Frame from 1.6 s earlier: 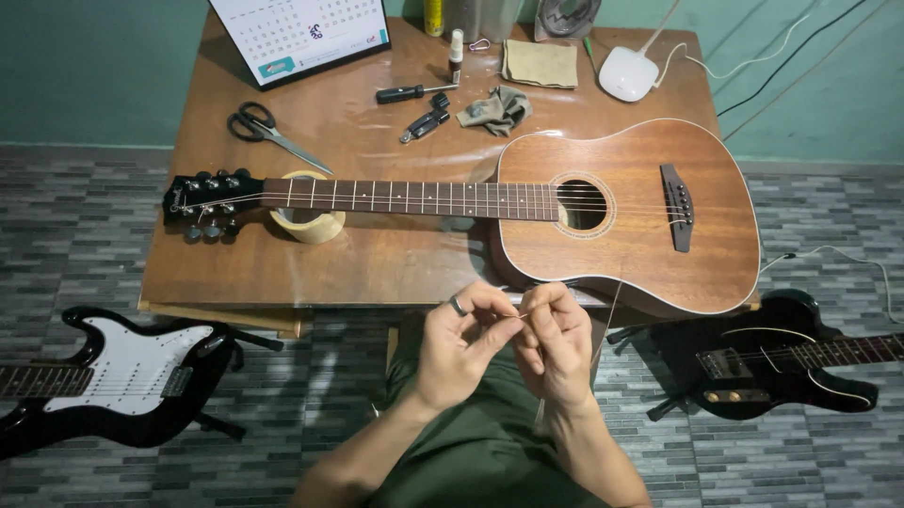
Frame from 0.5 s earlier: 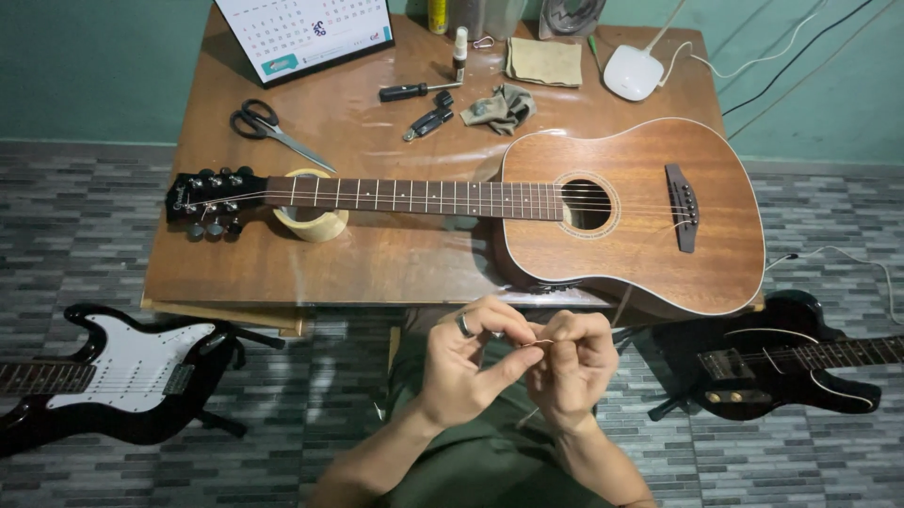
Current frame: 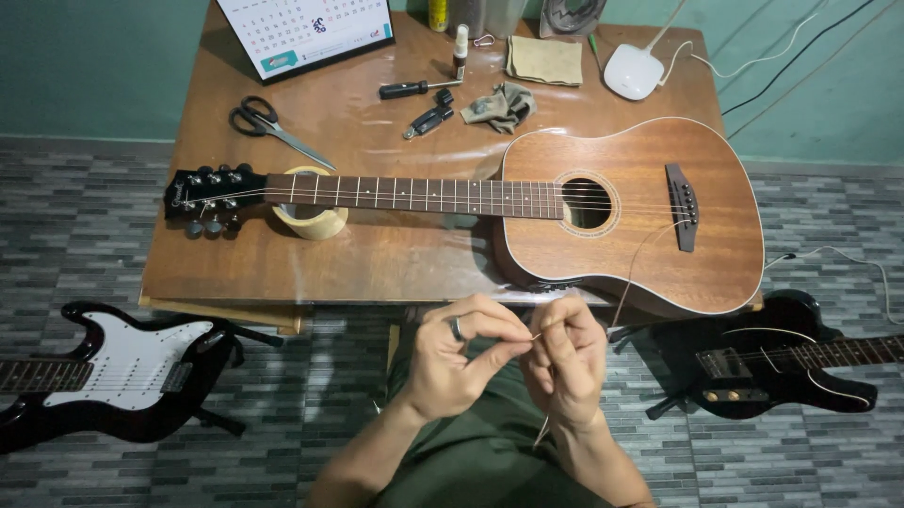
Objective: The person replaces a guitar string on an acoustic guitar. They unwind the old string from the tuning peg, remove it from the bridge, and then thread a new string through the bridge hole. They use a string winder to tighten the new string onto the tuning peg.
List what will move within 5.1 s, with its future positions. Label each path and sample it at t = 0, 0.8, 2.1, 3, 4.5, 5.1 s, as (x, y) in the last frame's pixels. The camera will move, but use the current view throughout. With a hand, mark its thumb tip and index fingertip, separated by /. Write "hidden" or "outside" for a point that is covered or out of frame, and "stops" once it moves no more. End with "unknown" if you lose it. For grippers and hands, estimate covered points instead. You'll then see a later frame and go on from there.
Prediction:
bronze guitar string: (541, 432) (529, 349) (528, 432) (535, 433) (686, 401) (549, 441)
left hand: (529, 343)/(527, 341) (515, 334)/(500, 339) (507, 354)/(507, 354) (516, 326)/(514, 316) (486, 300)/(493, 317) (521, 319)/(512, 314)
right hand: (552, 324)/(547, 327) (522, 340)/(527, 344) (540, 347)/(535, 345) (529, 314)/(525, 305) (522, 311)/(508, 310) (519, 321)/(523, 306)

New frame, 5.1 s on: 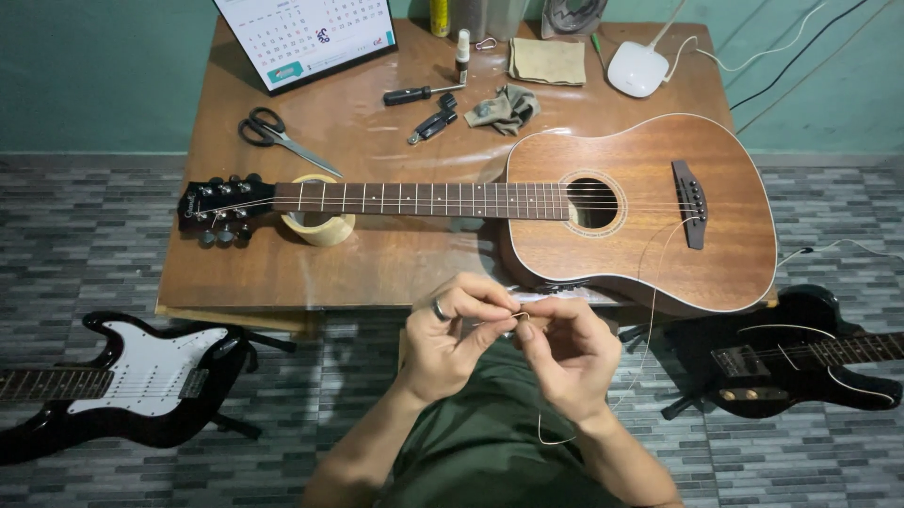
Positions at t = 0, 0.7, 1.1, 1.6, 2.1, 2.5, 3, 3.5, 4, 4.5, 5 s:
bronze guitar string: (551, 442) (558, 444) (515, 324) (507, 312) (515, 329) (540, 428) (509, 329) (518, 387) (525, 437) (495, 334) (430, 351)
left hand: (520, 320)/(512, 315) (510, 318)/(498, 321) (509, 320)/(495, 326) (493, 313)/(485, 313) (504, 330)/(486, 330) (498, 333)/(478, 336) (494, 323)/(486, 326) (496, 321)/(485, 327) (488, 309)/(482, 312) (488, 325)/(475, 328) (176, 327)/(175, 303)
right hand: (520, 321)/(524, 306) (521, 333)/(521, 318) (517, 329)/(526, 331) (510, 321)/(511, 312) (526, 338)/(526, 331) (519, 355)/(524, 357) (520, 333)/(524, 327) (522, 338)/(521, 332) (525, 332)/(520, 329) (503, 342)/(502, 335) (484, 352)/(465, 336)

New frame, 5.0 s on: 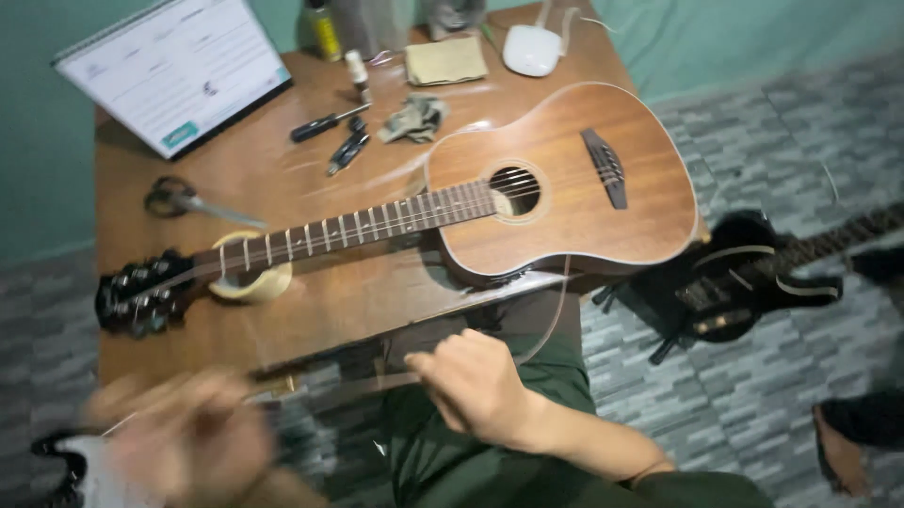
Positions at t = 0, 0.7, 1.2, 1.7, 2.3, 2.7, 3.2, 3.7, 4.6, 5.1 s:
bronze guitar string: (388, 380) (297, 264) (132, 387) (317, 387) (296, 406) (290, 414) (314, 395) (310, 369) (288, 375) (282, 384)
left hand: (118, 433)/(108, 409) outside (74, 409)/(71, 427) (188, 438)/(174, 423) (164, 464)/(151, 465) (149, 491)/outside (181, 499)/(166, 503) (213, 454)/(198, 467) (207, 472)/(211, 455) (215, 478)/(223, 463)
right hand: (433, 369)/(412, 358) (429, 225)/(414, 221) (175, 392)/(122, 318) (149, 472)/(148, 468) (143, 495)/(152, 495) (157, 503)/(158, 505) (190, 490)/(200, 489) (211, 463)/(204, 457) (221, 466)/(212, 465) (224, 471)/(231, 472)

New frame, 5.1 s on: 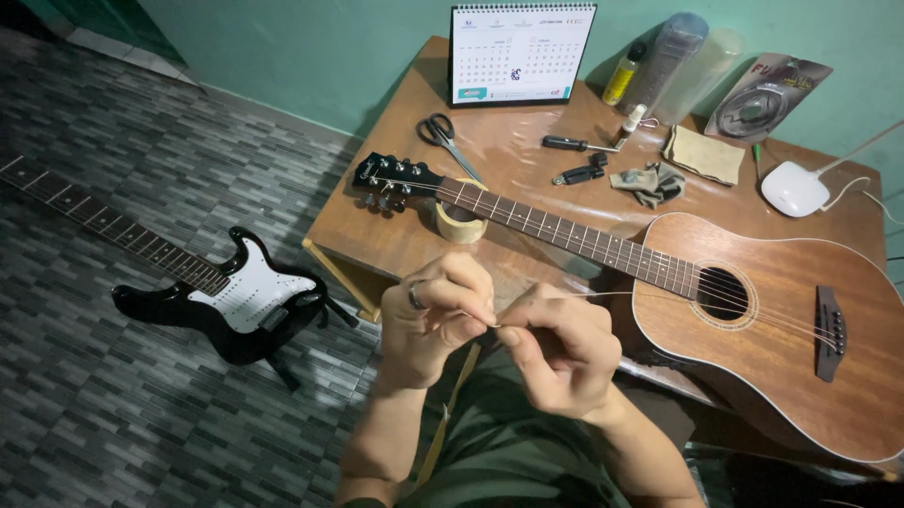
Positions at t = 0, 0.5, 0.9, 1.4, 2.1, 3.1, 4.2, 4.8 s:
bronze guitar string: (582, 295) (425, 294) (490, 269) (526, 261) (623, 221) (625, 328) (752, 321) (755, 318)
black string winder: (582, 172) (582, 172) (582, 172) (569, 177) (642, 234) (733, 348) (790, 379) (783, 381)
left hand: (493, 323)/(491, 318) (248, 283)/(236, 269) (324, 215)/(319, 217) (385, 243)/(375, 241) (650, 232)/(657, 249) (674, 393)/(667, 409) (769, 372)/(781, 356) (776, 379)/(793, 362)
right hand: (503, 323)/(497, 328) (486, 303)/(468, 291) (612, 249)/(609, 247) (574, 192)/(574, 167) (652, 252)/(632, 246) (739, 362)/(715, 355) (773, 400)/(790, 378) (766, 407)/(791, 390)

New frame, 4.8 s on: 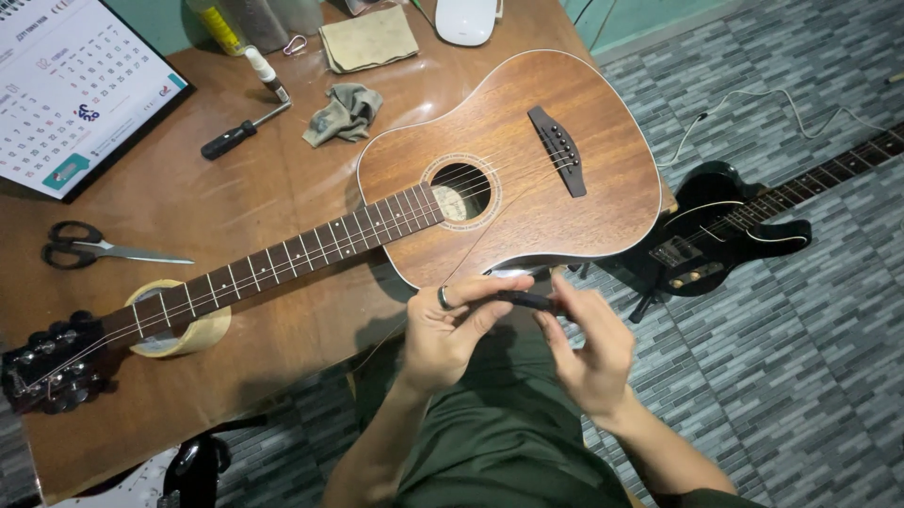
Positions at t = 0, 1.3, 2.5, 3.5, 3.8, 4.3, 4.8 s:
bronze guitar string: (463, 261) (385, 326) (343, 308) (344, 302) (343, 302) (342, 306) (487, 183)
black string winder: (524, 299) (603, 184) (597, 176) (569, 178) (577, 197) (585, 156) (650, 123)
small black bridge pin: (575, 162) (575, 162) (578, 167) (575, 167) (574, 166) (570, 161) (620, 139)
left hand: (515, 306)/(517, 280) (477, 235)/(479, 228) (433, 212)/(426, 215) (432, 218)/(423, 220) (433, 218)/(423, 220) (434, 216)/(424, 218) (444, 216)/(441, 221)
right hand: (539, 313)/(542, 288) (609, 200)/(612, 194) (614, 184)/(611, 178) (546, 176)/(547, 202) (567, 204)/(571, 214) (580, 163)/(582, 165) (630, 138)/(634, 132)

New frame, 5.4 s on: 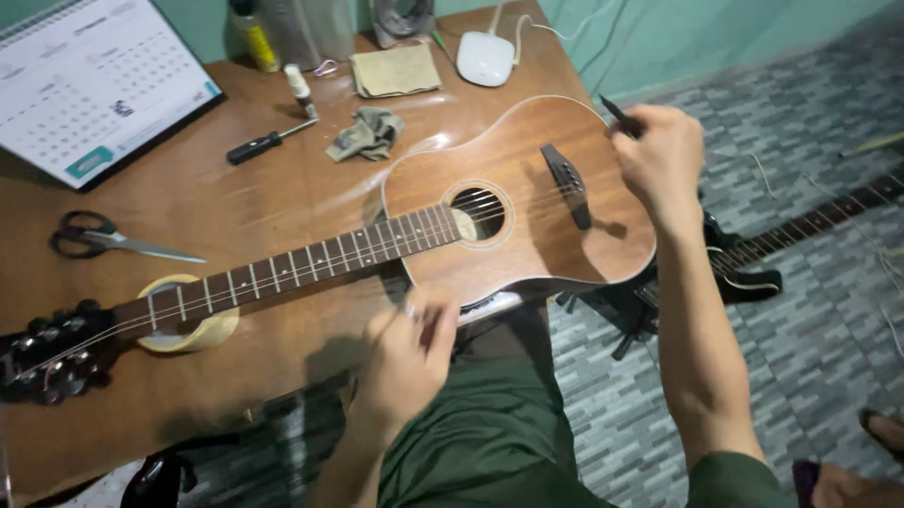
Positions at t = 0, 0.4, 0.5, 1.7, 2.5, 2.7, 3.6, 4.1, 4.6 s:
bronze guitar string: (473, 247) (486, 357) (466, 359) (445, 359) (421, 392) (399, 367) (442, 417) (459, 416) (460, 373)
black string winder: (621, 120) (492, 80) (478, 95) (441, 131) stops
small black bridge pin: (488, 129) (424, 106) stops
left hand: (453, 309)/(446, 317) (390, 406)/(390, 420) (380, 410)/(377, 419) (267, 474)/(269, 490) (345, 413)/(349, 438) (390, 402)/(394, 417) (446, 431)/(446, 428) (440, 423)/(455, 407) (452, 393)/(456, 381)
right hand: (618, 133)/(618, 131) (447, 97)/(441, 102) (430, 104)/(425, 101) (702, 261)/(687, 259) (500, 398)/(485, 398) (454, 398)/(439, 378) (446, 424)/(439, 418) (459, 389)/(461, 392) (467, 368)/(470, 370)

